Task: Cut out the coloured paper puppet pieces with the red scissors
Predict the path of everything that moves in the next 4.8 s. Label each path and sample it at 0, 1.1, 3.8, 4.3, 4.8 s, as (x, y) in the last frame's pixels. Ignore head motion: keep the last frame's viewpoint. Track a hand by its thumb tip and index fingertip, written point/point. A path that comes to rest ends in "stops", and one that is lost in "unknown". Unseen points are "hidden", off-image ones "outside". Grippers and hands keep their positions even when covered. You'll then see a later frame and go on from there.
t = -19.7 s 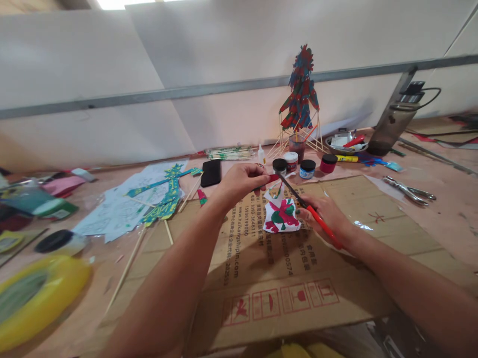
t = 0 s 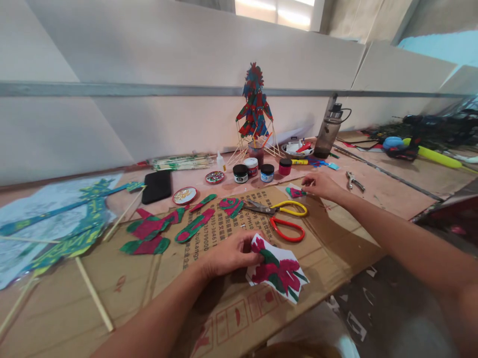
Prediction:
scissors with red and yellow handles: (273, 212) (273, 212) (253, 196) (257, 204) (254, 202)
white paper with magenta and green flower shape: (277, 271) (277, 268) (87, 181) (105, 186) (205, 203)
left hand: (269, 266)/(262, 256) (269, 266)/(262, 256) (74, 193)/(60, 197) (96, 194)/(84, 201) (195, 200)/(187, 195)
right hand: (301, 191)/(302, 190) (294, 191)/(297, 189) (244, 206)/(251, 207) (245, 218)/(250, 223) (243, 212)/(244, 214)

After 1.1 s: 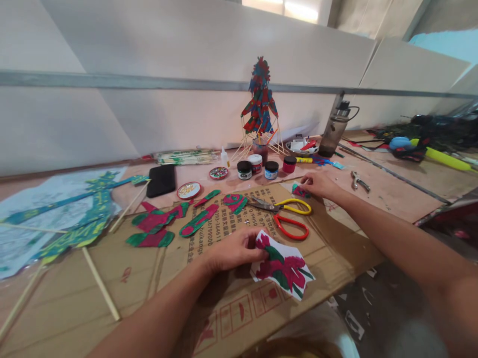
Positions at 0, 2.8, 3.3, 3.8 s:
scissors with red and yellow handles: (277, 209) (258, 192) (262, 200) (259, 199)
white paper with magenta and green flower shape: (282, 266) (94, 172) (112, 177) (210, 198)
left hand: (274, 263)/(266, 253) (81, 184)/(68, 187) (103, 186)/(92, 192) (201, 195)/(192, 189)
right hand: (298, 190)/(301, 188) (249, 202)/(256, 204) (250, 215)/(255, 219) (249, 209)/(249, 210)

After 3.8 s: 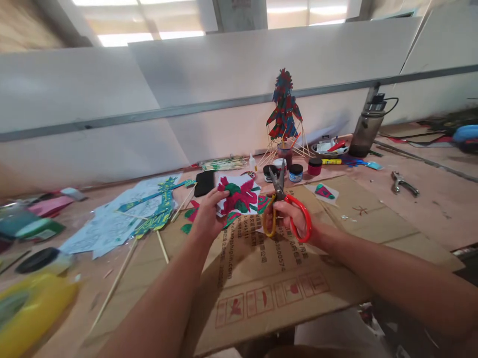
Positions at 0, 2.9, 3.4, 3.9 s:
scissors with red and yellow handles: (281, 199) (306, 176) (277, 227) hidden
white paper with magenta and green flower shape: (239, 197) (170, 182) (163, 183) (149, 186)
left hand: (232, 194)/(226, 189) (183, 182)/(175, 190) (174, 184)/(165, 191) (164, 186)/(155, 193)
right hand: (270, 207)/(271, 209) (292, 176)/(295, 181) (277, 229)/(271, 227) unknown

